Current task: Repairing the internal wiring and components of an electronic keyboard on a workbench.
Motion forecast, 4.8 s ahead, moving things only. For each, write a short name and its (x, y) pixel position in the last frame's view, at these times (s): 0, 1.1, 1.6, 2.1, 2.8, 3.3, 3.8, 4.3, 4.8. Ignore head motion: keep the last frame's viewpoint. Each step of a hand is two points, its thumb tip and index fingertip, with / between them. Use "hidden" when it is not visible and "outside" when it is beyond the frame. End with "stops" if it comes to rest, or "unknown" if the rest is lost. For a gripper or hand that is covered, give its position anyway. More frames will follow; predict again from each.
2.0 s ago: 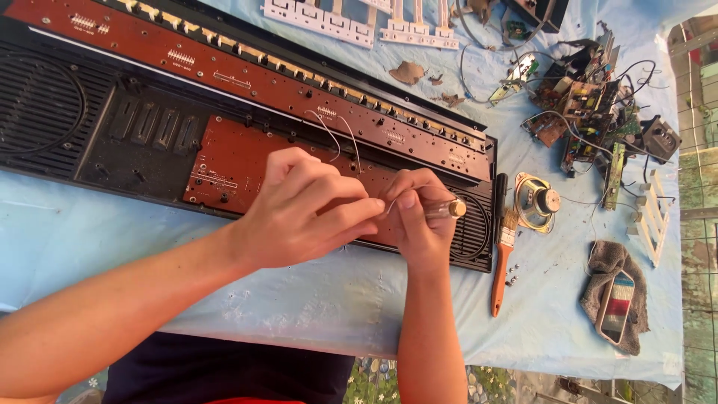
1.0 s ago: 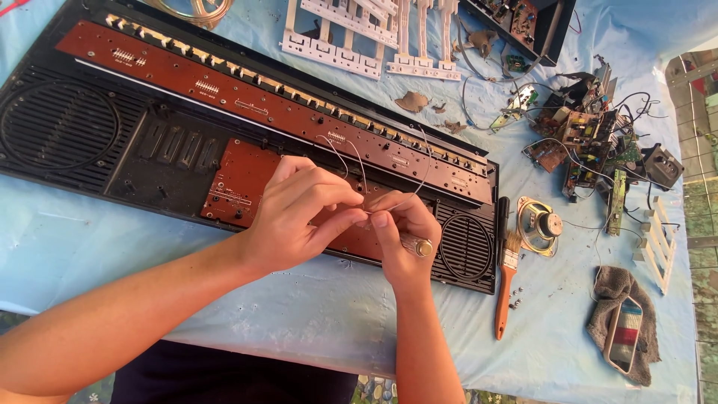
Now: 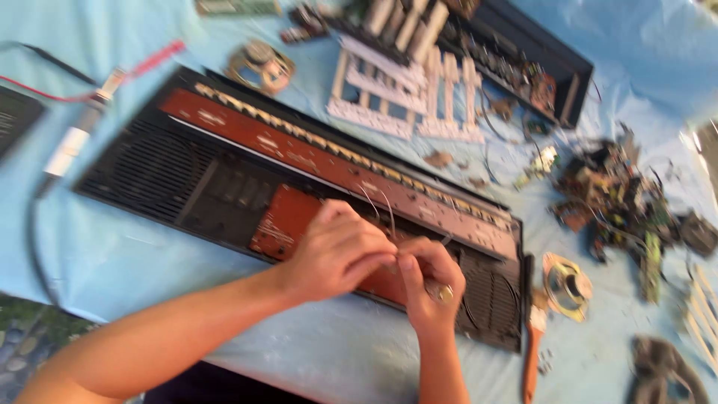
clear-handled tester screwdriver: (438, 291) (431, 294) (429, 294) (433, 294) (451, 279) stops
short thin white wire: hidden (455, 223) (446, 225) (450, 225) (427, 220) (423, 223) (426, 225) stops
right hand: (406, 256)/(401, 260) (408, 256)/(402, 256) (405, 255)/(398, 257) (410, 257)/(404, 259) (421, 246)/(414, 242) (419, 248)/(416, 246) stops

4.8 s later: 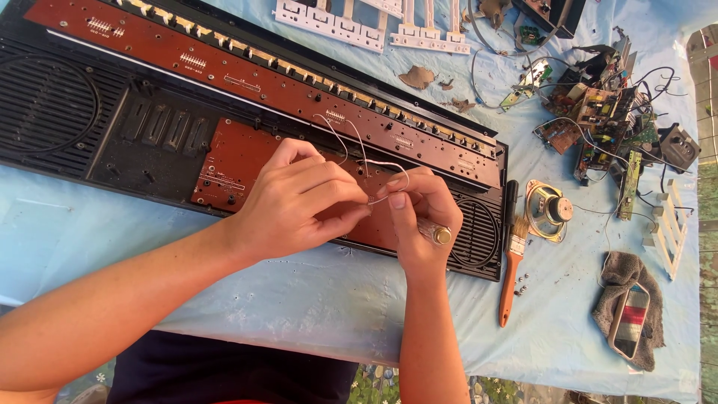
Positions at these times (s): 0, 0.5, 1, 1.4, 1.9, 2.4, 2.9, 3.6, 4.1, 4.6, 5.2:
clear-handled tester screwdriver: (433, 231) (432, 236) (427, 231) (422, 232) (422, 231) (454, 225) (430, 201) stops
short thin white wire: (403, 169) (397, 173) (392, 150) (383, 156) (372, 161) (432, 188) (395, 163) (408, 160) stops
left hand: (371, 199)/(362, 201) (370, 207)/(365, 210) (363, 206)/(359, 206) (363, 208)/(361, 209) (364, 206)/(359, 216) (373, 224)/(374, 197) (367, 237)/(363, 183) (362, 241)/(355, 185) stops
right hand: (397, 191)/(394, 190) (396, 195)/(388, 192) (392, 194)/(388, 189) (388, 194)/(384, 191) (386, 197)/(383, 189) (425, 184)/(417, 175) (416, 181)/(416, 178) (413, 189)/(413, 187) (406, 187)/(406, 185) (404, 188)/(405, 184) (409, 196)/(413, 181)

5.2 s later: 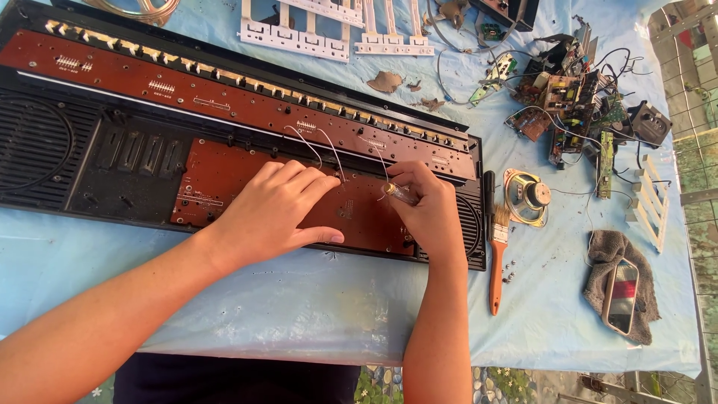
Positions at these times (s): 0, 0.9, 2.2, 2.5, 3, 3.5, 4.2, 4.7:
clear-handled tester screwdriver: (402, 194) (403, 199) (373, 192) (401, 193) hidden hidden (358, 176) (423, 180)
short thin white wire: (383, 164) (382, 171) (348, 173) (345, 167) (362, 173) (362, 173) (333, 167) (398, 190)
left hand: (342, 239)/(335, 184) (341, 239)/(334, 185) (341, 241)/(335, 185) (332, 244)/(332, 180) (338, 241)/(335, 182) (341, 237)/(333, 184) (341, 232)/(319, 207) (341, 230)/(320, 206)
right hand: (387, 193)/(388, 177) (391, 201)/(387, 192) (361, 181)/(366, 160) (389, 178)/(399, 180) unknown

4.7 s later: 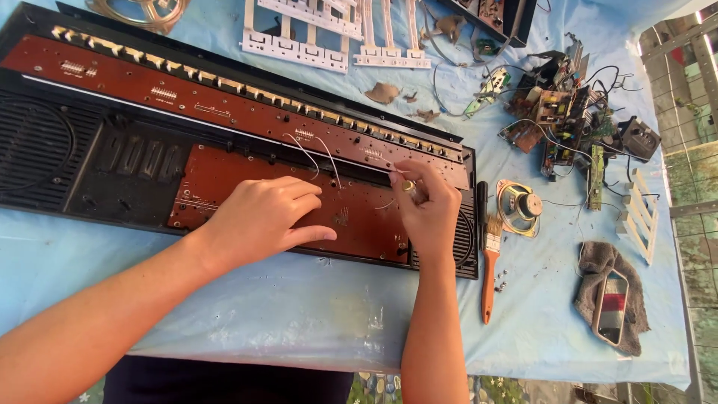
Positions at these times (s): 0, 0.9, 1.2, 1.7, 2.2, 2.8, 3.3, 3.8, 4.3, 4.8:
clear-handled tester screwdriver: (414, 191) (401, 190) (403, 204) (460, 225) (443, 229) (380, 239) (388, 235) (396, 214) (391, 210) (388, 209)
short thin white wire: (390, 200) (388, 207) (391, 194) (388, 206) (391, 203) (385, 191) (398, 182) (394, 171) (391, 172) (394, 166)
left hand: (333, 238)/(314, 215) (332, 236)/(316, 213) (332, 236)/(316, 213) (346, 237)/(340, 207) (337, 216)/(335, 219) (330, 210)/(327, 217) (335, 211)/(335, 204) (340, 249)/(331, 224) (339, 253)/(324, 228) (339, 255)/(324, 229)
right hand: (393, 180)/(395, 173) (395, 169)/(386, 164) (384, 186)/(380, 183) (422, 195)/(415, 180) (396, 209)/(400, 181) (340, 216)/(337, 217) (352, 207)/(352, 211) (385, 206)/(388, 206) (381, 212)/(383, 208) (380, 208)/(381, 205)

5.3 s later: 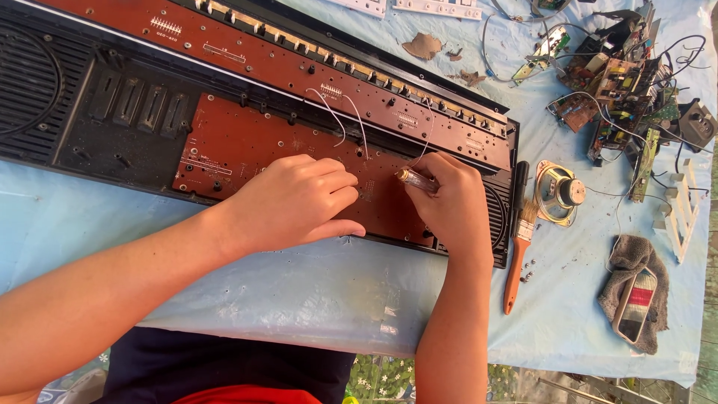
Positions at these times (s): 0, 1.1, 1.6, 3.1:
clear-handled tester screwdriver: (417, 181) (416, 180) (419, 180) (460, 201)
short thin white wire: (427, 143) (422, 136) (376, 160) (439, 182)
left hand: (360, 230)/(345, 199) (360, 230)/(345, 199) (360, 231)/(346, 198) (378, 220)/(362, 185)
right hand: (409, 177)/(412, 175) (412, 183)/(411, 179) (408, 178)/(398, 166) (419, 168)/(403, 162)

